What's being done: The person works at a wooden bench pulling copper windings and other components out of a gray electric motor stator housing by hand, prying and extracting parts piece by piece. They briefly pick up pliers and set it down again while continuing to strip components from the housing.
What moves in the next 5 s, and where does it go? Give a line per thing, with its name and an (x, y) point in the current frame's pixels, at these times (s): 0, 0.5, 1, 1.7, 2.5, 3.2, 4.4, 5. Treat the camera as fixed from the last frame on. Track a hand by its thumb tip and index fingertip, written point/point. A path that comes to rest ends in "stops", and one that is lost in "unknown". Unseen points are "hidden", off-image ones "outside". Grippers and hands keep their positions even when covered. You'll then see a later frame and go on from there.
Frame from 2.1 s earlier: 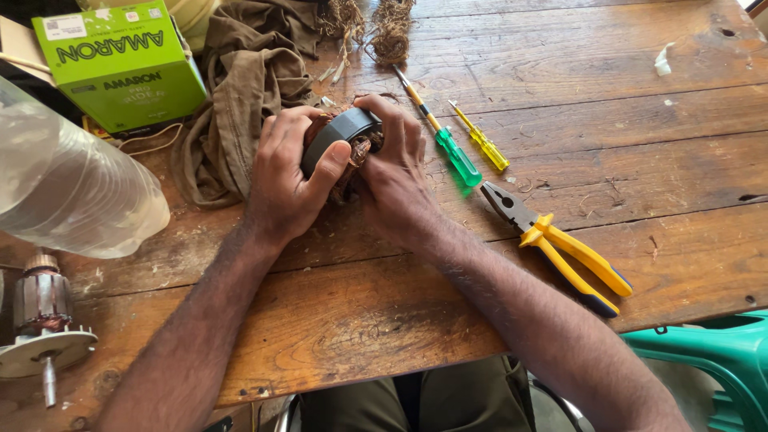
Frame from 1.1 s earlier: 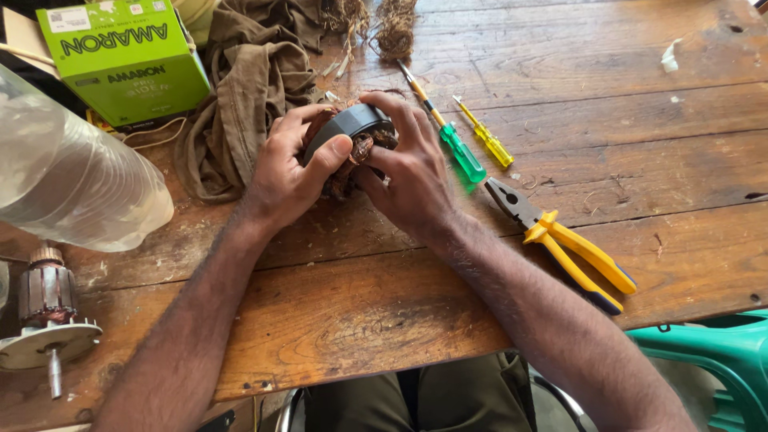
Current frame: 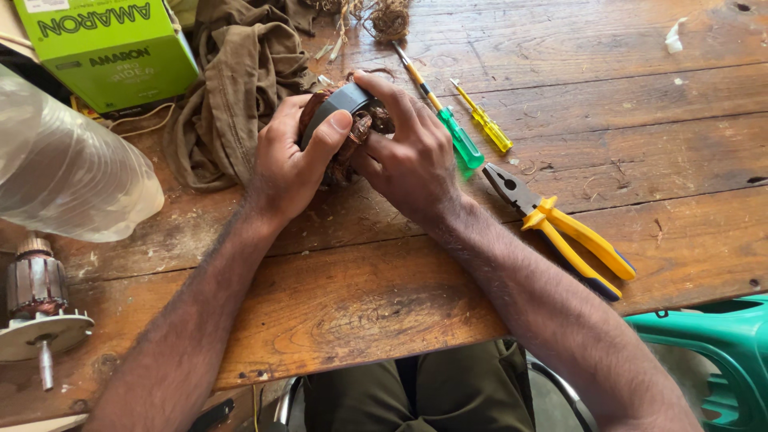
gray motor stator with copper windings: (342, 125) (347, 125) (354, 137) (338, 127) (336, 126) (335, 129) (336, 130) (342, 127)
left hand: (342, 116)/(331, 101) (346, 110)/(337, 109) (350, 110)/(348, 140) (336, 112)/(327, 107) (337, 117)/(328, 108) (340, 117)/(327, 94) (345, 123)/(330, 110) (357, 125)/(332, 102)
right hand: (343, 147)/(355, 129) (343, 143)/(359, 122) (363, 135)/(377, 135) (345, 152)/(357, 127) (360, 149)/(362, 132) (358, 144)/(371, 133) (344, 143)/(355, 82) (359, 147)/(374, 70)

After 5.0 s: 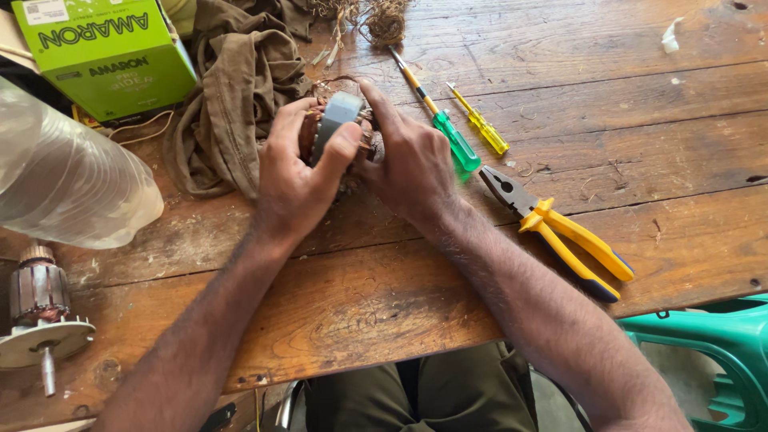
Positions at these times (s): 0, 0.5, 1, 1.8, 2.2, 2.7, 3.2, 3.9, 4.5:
gray motor stator with copper windings: (338, 132) (342, 138) (331, 141) stops
left hand: (353, 131)/(329, 108) (366, 145)/(345, 122) (345, 134)/(340, 128) (356, 140)/(339, 122) (352, 136)/(339, 121) (348, 138)/(342, 125) (347, 127)/(339, 120) (329, 136)/(335, 138) (330, 114)/(321, 89)
right hand: (356, 152)/(369, 75) (369, 154)/(375, 69) (353, 149)/(360, 79) (360, 138)/(357, 91) (360, 145)/(360, 91) (355, 148)/(359, 90) stops

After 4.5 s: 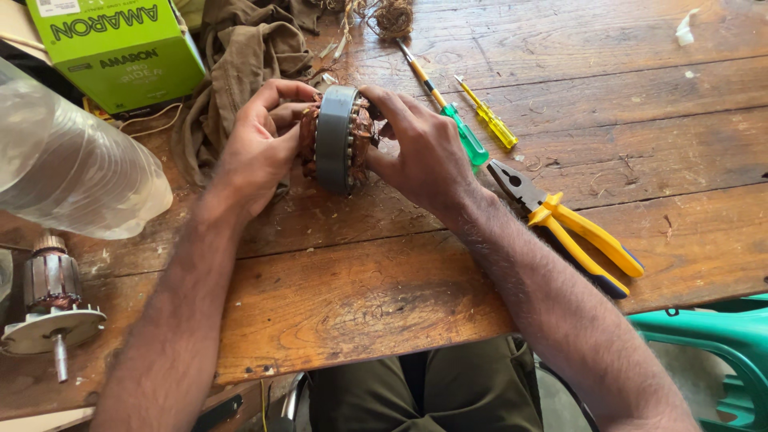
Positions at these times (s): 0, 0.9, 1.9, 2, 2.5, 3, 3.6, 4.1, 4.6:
gray motor stator with copper windings: (336, 138) (335, 139) (349, 120) (350, 120) (356, 119) stops
left hand: (337, 105)/(329, 80) (342, 112)/(344, 68) (364, 157)/(341, 54) (364, 159)/(344, 60) (364, 137)/(350, 68) (354, 159)/(349, 73) (358, 154)/(347, 74) (357, 146)/(348, 72) (361, 143)/(349, 70)
right hand: (360, 144)/(362, 85) (365, 148)/(357, 89) (357, 144)/(386, 71) (362, 139)/(390, 63) (371, 157)/(378, 146) (360, 166)/(353, 142) (355, 164)/(344, 139) (353, 157)/(346, 127) (358, 162)/(354, 127)

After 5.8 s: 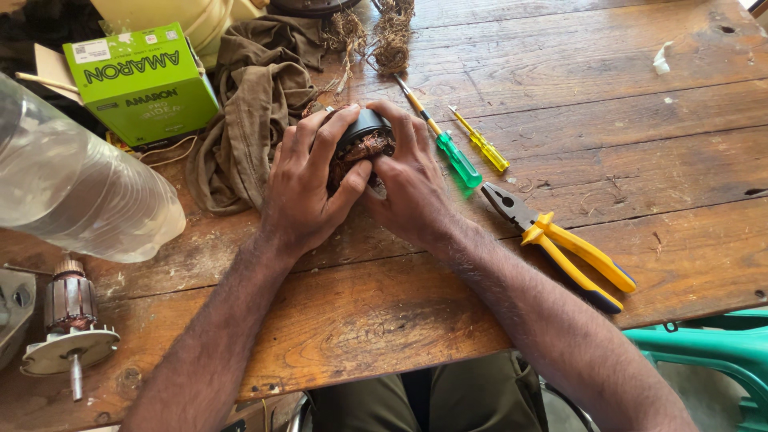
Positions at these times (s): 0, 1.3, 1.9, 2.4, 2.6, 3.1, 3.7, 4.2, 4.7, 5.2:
left hand: (365, 167)/(350, 108) (365, 166)/(351, 108) (365, 166)/(350, 108) (364, 166)/(350, 109) (364, 167)/(350, 110) (364, 166)/(350, 109) (369, 161)/(352, 107) (368, 162)/(350, 109) (368, 161)/(353, 108) (380, 162)/(361, 109)
right hand: (361, 187)/(367, 159) (363, 187)/(371, 162) (363, 187)/(371, 162) (362, 187)/(369, 163) (362, 186)/(371, 163) (363, 188)/(370, 164) (362, 183)/(368, 157) (361, 184)/(362, 158) (360, 180)/(361, 149) (368, 172)/(365, 151)

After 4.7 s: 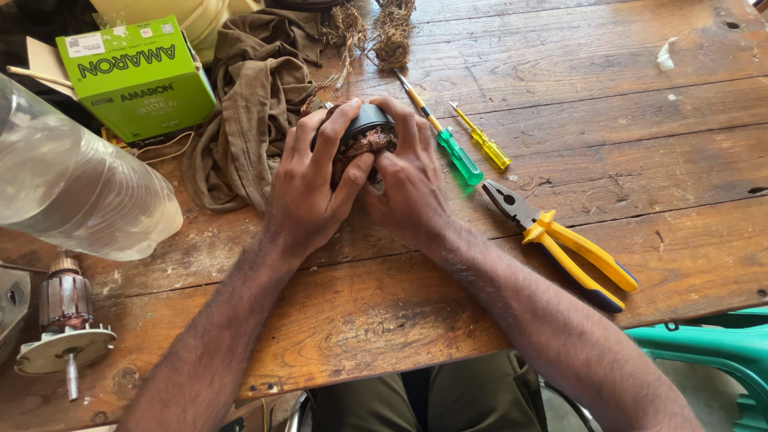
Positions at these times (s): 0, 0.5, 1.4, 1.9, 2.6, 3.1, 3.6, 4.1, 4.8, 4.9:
right hand: (360, 177)/(361, 146) (367, 169)/(364, 147) (368, 172)/(359, 141) (360, 173)/(362, 150) (367, 171)/(365, 147) (370, 168)/(368, 152) (367, 154)/(373, 150) (364, 160)/(366, 143) (364, 163)/(365, 144) (364, 171)/(362, 150)

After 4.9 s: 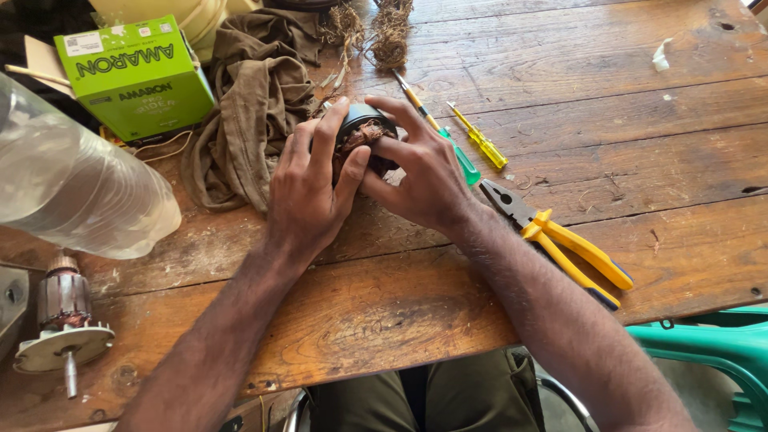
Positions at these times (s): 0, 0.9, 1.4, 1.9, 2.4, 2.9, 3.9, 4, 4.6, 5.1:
gray motor stator with copper windings: (359, 138) (362, 144) (363, 146) (353, 150) (355, 162) stops
left hand: (363, 151)/(342, 102) (376, 159)/(353, 105) (380, 165)/(356, 109) (368, 156)/(332, 122) (354, 154)/(354, 144) (345, 152)/(344, 142) (356, 154)/(341, 146) (358, 154)/(339, 149) (353, 151)/(345, 137) (345, 146)/(341, 131)
right hand: (361, 171)/(360, 149) (367, 180)/(362, 154) (369, 187)/(365, 151) (358, 182)/(360, 158) (362, 203)/(351, 179) (365, 190)/(360, 182) (369, 171)/(379, 117) (369, 170)/(378, 113) (382, 160)/(375, 114) (358, 178)/(371, 105)

